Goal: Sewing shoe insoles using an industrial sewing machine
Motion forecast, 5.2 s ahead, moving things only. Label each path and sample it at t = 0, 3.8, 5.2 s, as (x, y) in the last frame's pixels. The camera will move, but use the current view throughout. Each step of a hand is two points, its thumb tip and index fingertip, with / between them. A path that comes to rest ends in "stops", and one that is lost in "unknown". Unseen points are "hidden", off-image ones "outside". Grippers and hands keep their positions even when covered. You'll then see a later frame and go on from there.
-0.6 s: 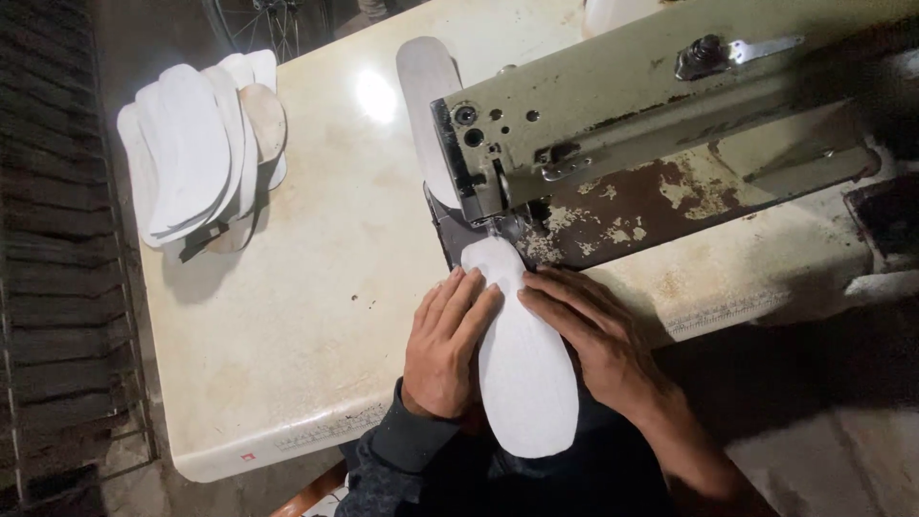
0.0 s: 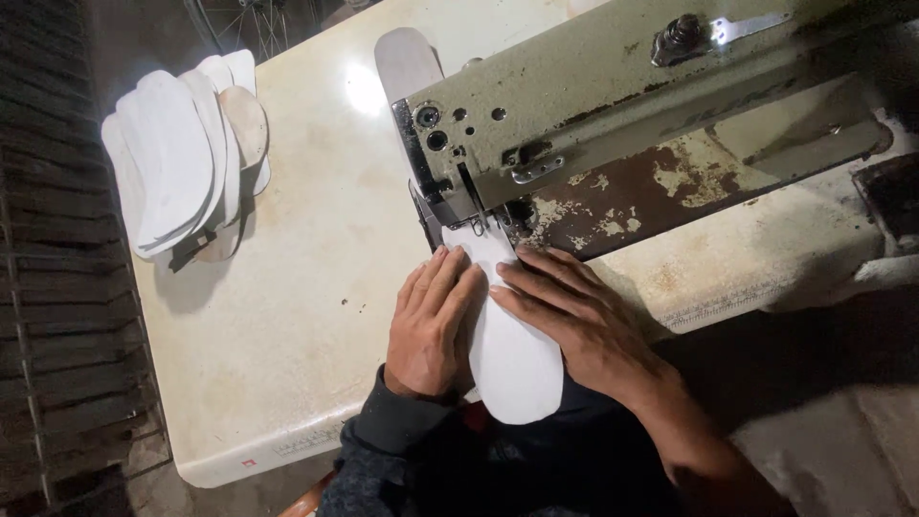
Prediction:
white insole: (507, 327) (412, 133) (412, 133)
white insole: hidden (371, 435) (496, 337)
left hand: (466, 300)/(480, 267) (307, 416)/(318, 407) (458, 322)/(483, 275)
right hand: (526, 310)/(496, 297) (402, 506)/(388, 403) (541, 325)/(530, 292)

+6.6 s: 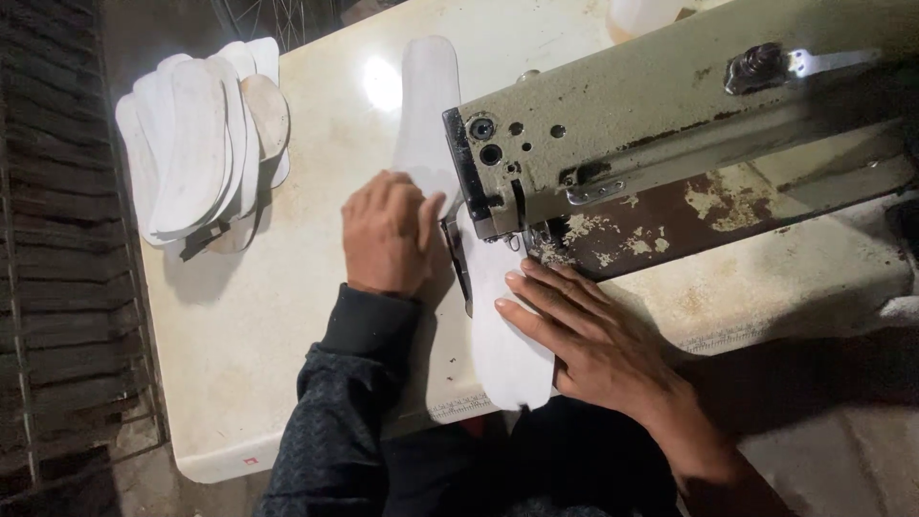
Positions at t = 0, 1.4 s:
white insole: (428, 129) (181, 139)
white insole: (505, 309) (480, 258)
left hand: (443, 201)/(422, 194) (152, 224)/(114, 200)
right hand: (555, 340)/(500, 307) (531, 337)/(500, 310)

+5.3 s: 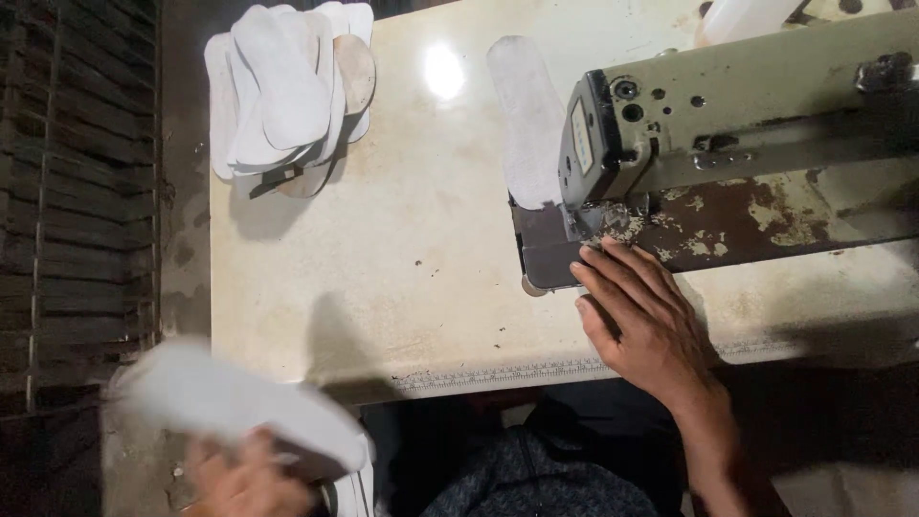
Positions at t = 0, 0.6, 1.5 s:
white insole: (244, 406) (599, 360) (599, 304)
left hand: (255, 437)/(207, 430) (568, 357)/(564, 311) (567, 308)/(565, 278)
right hand: (582, 298)/(574, 267) (613, 298)/(587, 274) (637, 298)/(598, 272)

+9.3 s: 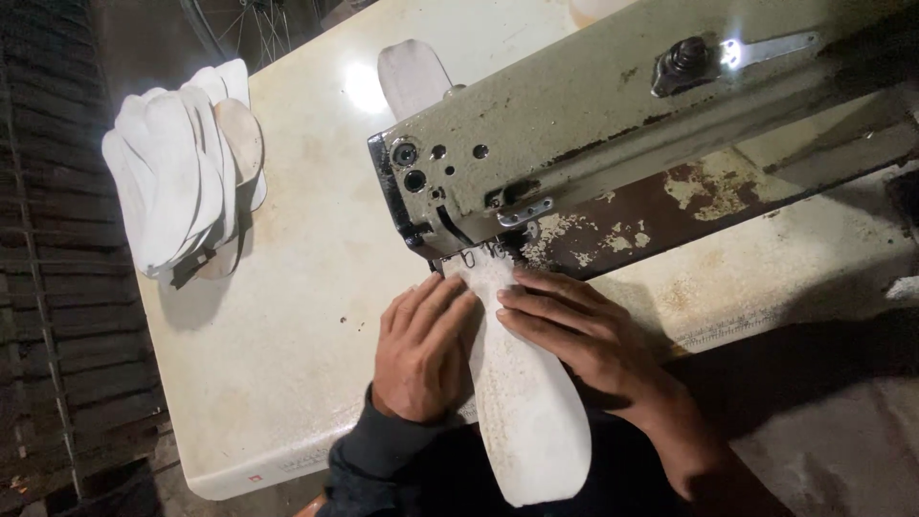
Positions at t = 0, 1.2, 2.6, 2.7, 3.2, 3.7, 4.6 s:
white insole: (414, 95) (346, 167) (171, 180) stops
stained off-white insole: (520, 376) (486, 320) (454, 269) (454, 269) (453, 249) (444, 230) (432, 197)
left hand: (460, 328)/(470, 291) (304, 235)/(295, 222) (184, 514)/outside (227, 463)/(180, 459) (488, 355)/(451, 290) (477, 331)/(448, 276) (453, 276)/(450, 211)
right hand: (528, 335)/(500, 314) (521, 373)/(480, 333) (487, 373)/(470, 311) (482, 375)/(474, 310) (499, 323)/(503, 289) (501, 323)/(503, 300) (503, 321)/(502, 284)

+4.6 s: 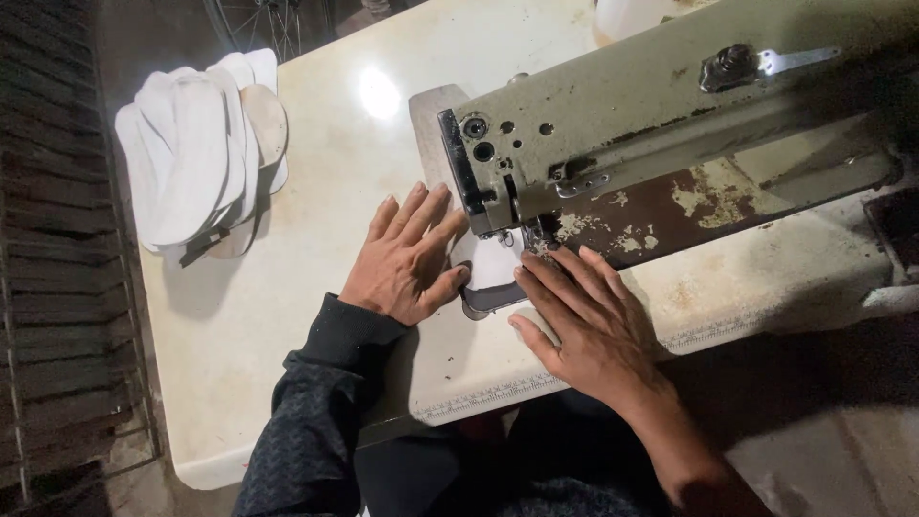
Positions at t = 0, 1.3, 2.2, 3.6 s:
stained off-white insole: (454, 194) (412, 201) (425, 283) (467, 290)
left hand: (465, 273)/(466, 210) (473, 267)/(439, 224) (480, 330)/(443, 283) (495, 415)/(496, 394)
right hand: (517, 313)/(519, 277) (511, 314)/(511, 271) (509, 316)/(513, 273) (541, 307)/(502, 279)

